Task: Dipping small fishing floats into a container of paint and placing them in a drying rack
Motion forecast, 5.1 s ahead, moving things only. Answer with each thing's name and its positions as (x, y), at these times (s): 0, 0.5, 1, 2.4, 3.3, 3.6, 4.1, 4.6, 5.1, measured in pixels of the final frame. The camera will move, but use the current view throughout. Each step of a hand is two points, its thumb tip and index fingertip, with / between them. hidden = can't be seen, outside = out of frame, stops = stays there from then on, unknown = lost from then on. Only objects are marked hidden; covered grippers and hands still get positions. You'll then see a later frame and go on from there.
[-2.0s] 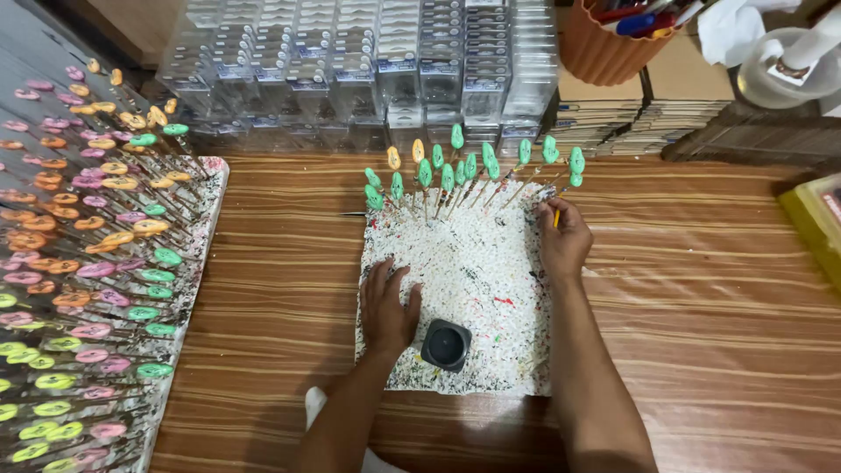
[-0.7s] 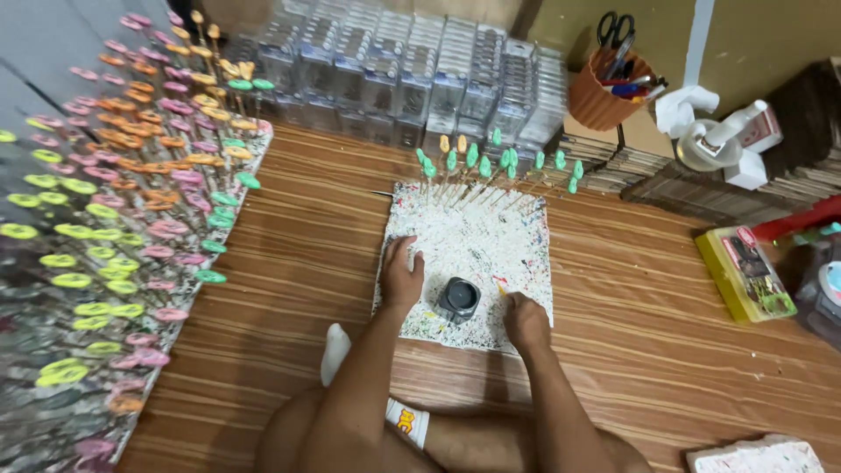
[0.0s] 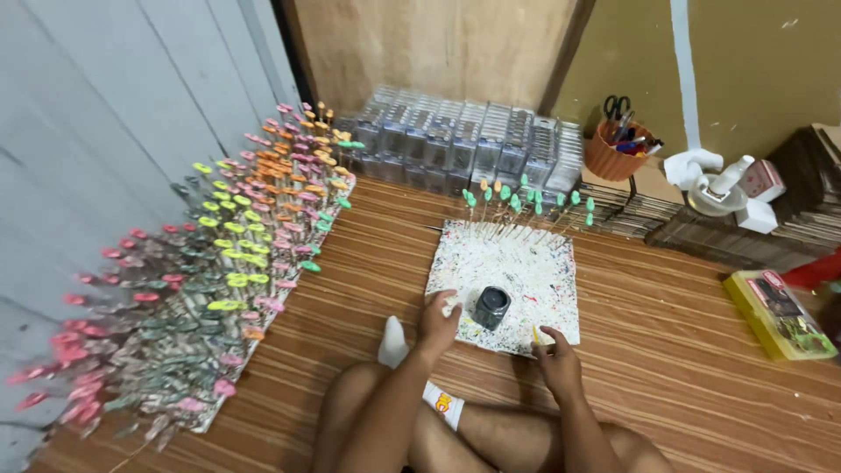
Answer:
yellow paintbrush: (536, 338) (492, 354) (509, 350) (534, 329) (517, 337) (518, 336) (527, 343) (539, 340) (544, 351)
left hand: (459, 307)/(456, 294) (478, 356)/(480, 345) (486, 355)/(486, 353) (509, 334)/(509, 337) (493, 349)/(488, 348) (495, 340)/(492, 342) (501, 343)/(505, 340) (516, 336)/(513, 332) (519, 342)/(515, 340)
right hand: (534, 346)/(540, 329) (506, 366)/(503, 359) (518, 353)/(512, 343) (532, 326)/(522, 323) (512, 340)/(504, 340) (530, 338)/(523, 333) (533, 338)/(524, 334) (541, 337)/(543, 303) (532, 345)/(536, 314)

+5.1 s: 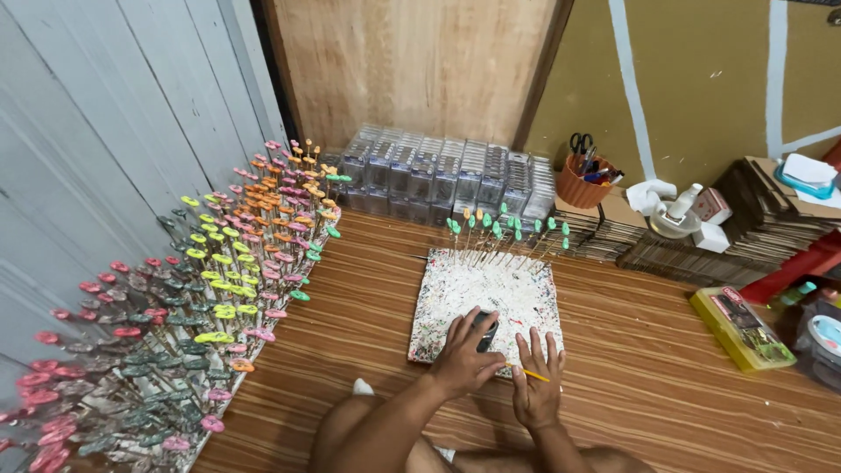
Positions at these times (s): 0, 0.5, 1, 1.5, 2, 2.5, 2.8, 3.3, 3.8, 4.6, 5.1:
yellow paintbrush: (526, 372) (521, 375) (521, 371) (494, 314) (511, 355) (520, 362) (525, 362) (535, 360) (532, 360) (535, 352) (536, 348)
left hand: (502, 364)/(497, 362) (494, 372)/(497, 365) (492, 375)/(491, 368) (486, 336)/(489, 342) (495, 367)/(494, 362) (491, 364)/(494, 359) (496, 362)/(496, 359) (484, 336)/(484, 313) (471, 326)/(462, 296) (459, 323)/(447, 296) (459, 328)/(449, 301)
right hand: (514, 366)/(517, 336) (509, 369)/(511, 338) (503, 367)/(513, 333) (505, 369)/(538, 330) (496, 375)/(516, 335) (495, 370)/(519, 333) (499, 371)/(511, 361) (517, 358)/(526, 355) (518, 357)/(526, 352) (529, 365)/(524, 329) (539, 349)/(528, 353)

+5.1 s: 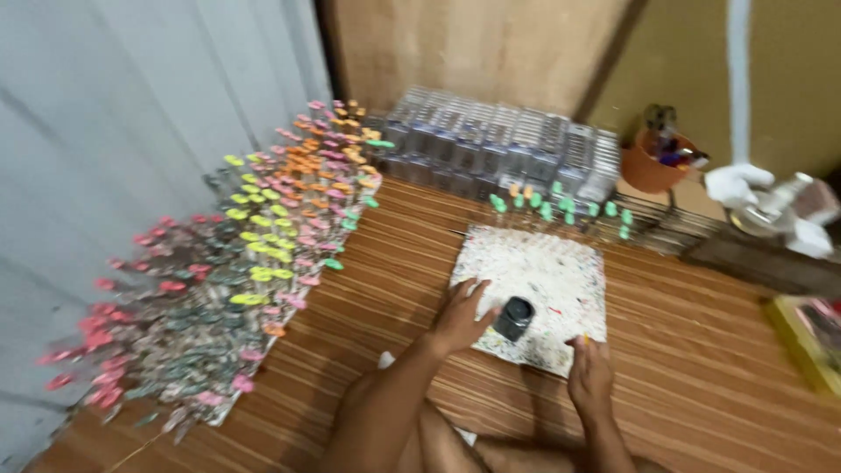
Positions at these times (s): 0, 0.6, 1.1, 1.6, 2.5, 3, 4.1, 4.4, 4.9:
yellow paintbrush: (578, 340) (607, 351) outside outside hidden hidden (570, 352) stops
mint green float on a stick: hidden hidden outside outside outside outside (489, 206) (501, 203) (514, 224)
left hand: (496, 310)/(487, 281) (515, 322)/(518, 300) (662, 413)/(664, 389) outside outside (660, 390)/(664, 372) (490, 270)/(500, 261) (488, 268)/(500, 258) (492, 276)/(501, 270)
right hand: (581, 342)/(567, 344) (593, 347)/(584, 353) outside outside outside (745, 464)/(751, 456) (588, 354)/(573, 357) stops

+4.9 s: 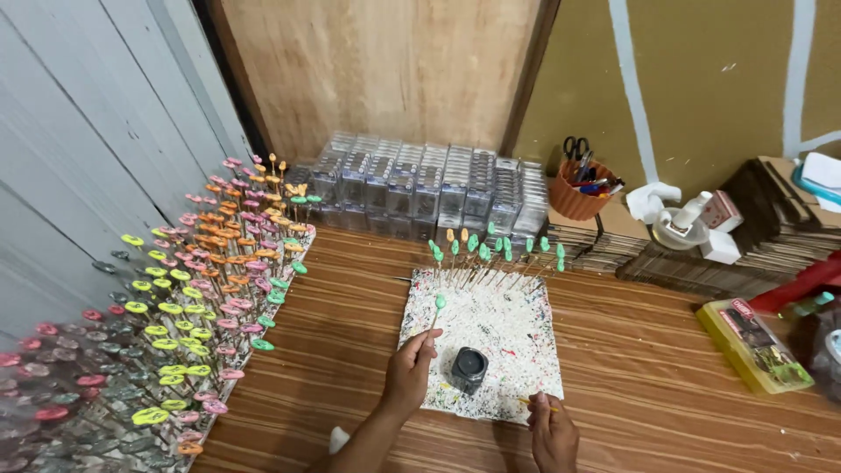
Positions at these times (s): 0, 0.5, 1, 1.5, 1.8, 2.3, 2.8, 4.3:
yellow paintbrush: (528, 402) (532, 403) (541, 416) (521, 358) (503, 369) (492, 367) (492, 365) (525, 365)
mint green float on a stick: (440, 302) (449, 328) (445, 352) (446, 317) (446, 299) (448, 283) (458, 289) (484, 329)
left hand: (431, 344)/(441, 334) (436, 360)/(445, 345) (436, 370)/(447, 361) (438, 345)/(448, 338) (438, 330)/(447, 324) (441, 325)/(450, 321) (449, 331)/(460, 328) (466, 372)/(484, 369)
right hand: (542, 399)/(531, 403) (542, 400)/(532, 403) (544, 412)/(532, 415) (528, 355)/(520, 354) (505, 367)/(499, 369) (494, 369)/(488, 365) (495, 367)/(488, 363) (509, 369)/(507, 359)

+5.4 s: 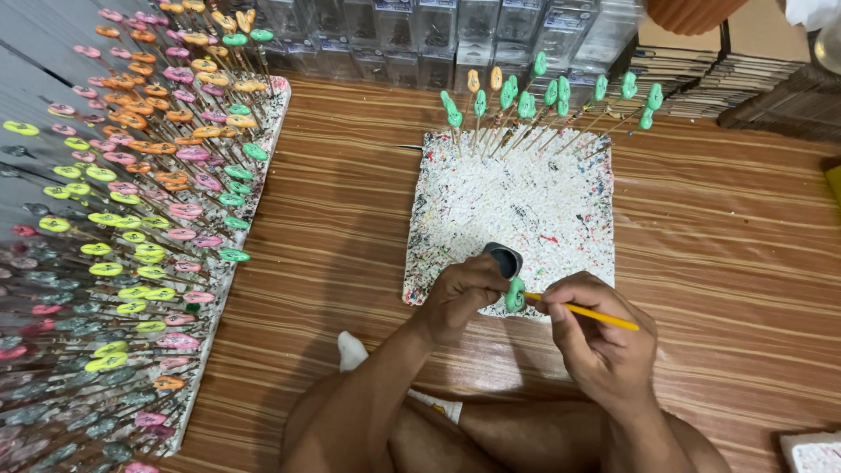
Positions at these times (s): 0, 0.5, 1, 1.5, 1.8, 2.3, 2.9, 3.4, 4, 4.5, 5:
yellow paintbrush: (578, 310) (580, 313) (579, 303) (576, 328) (575, 322) (573, 329) (574, 265) (521, 263) (567, 272) (557, 289) (559, 290)
mint green float on a stick: (515, 294) (517, 297) (519, 304) (513, 293) (513, 293) (513, 292) (481, 224) (439, 189) (479, 236) (506, 263) (506, 264)
left hand: (489, 296)/(515, 297) (488, 299)/(517, 298) (492, 303)/(518, 305) (487, 295)/(510, 299) (487, 296)/(509, 302) (487, 294)/(509, 300) (468, 250)/(480, 261) (441, 230)/(451, 211) (498, 273)/(509, 261) (527, 306)/(540, 292) (526, 305)/(539, 294)
right hand: (550, 310)/(550, 299) (549, 312)/(551, 303) (549, 301)/(550, 289) (542, 325)/(542, 320) (542, 319)/(544, 312) (540, 325)/(537, 318) (579, 261)/(571, 259) (520, 267)/(517, 264) (576, 272)/(564, 264) (539, 293)/(541, 278) (542, 292)/(544, 279)

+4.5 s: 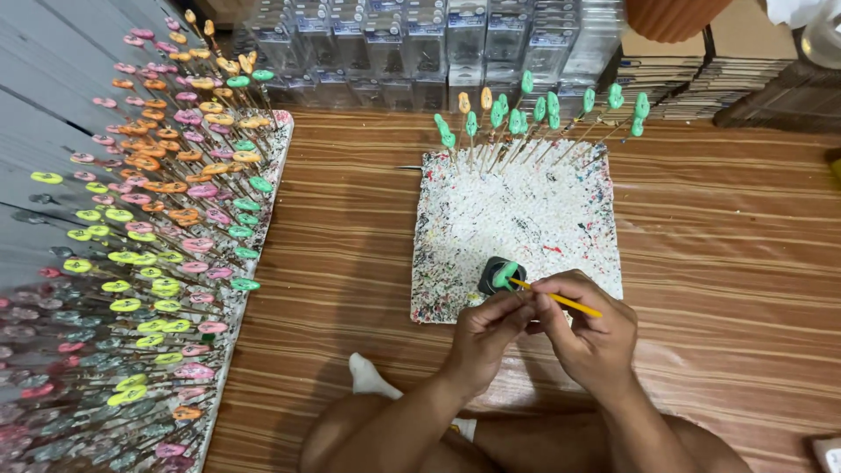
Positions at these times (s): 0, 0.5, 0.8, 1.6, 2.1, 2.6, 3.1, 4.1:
yellow paintbrush: (555, 297) (557, 298) (561, 295) (562, 304) (561, 310) (576, 318) (532, 277) (553, 304)
mint green float on a stick: (505, 275) (504, 275) (505, 275) (508, 276) (509, 278) (507, 272) (430, 224) (494, 286)
left hand: (528, 316)/(540, 301) (527, 315)/(539, 303) (528, 315)/(541, 305) (530, 316)/(540, 309) (531, 318)/(540, 307) (525, 310)/(538, 311) (446, 262)/(454, 245) (523, 313)/(533, 300)
right hand: (538, 302)/(538, 287) (540, 301)/(541, 289) (544, 298)/(545, 284) (544, 304)/(546, 293) (542, 309)/(545, 298) (573, 317)/(564, 307) (532, 282)/(528, 275) (561, 306)/(539, 294)

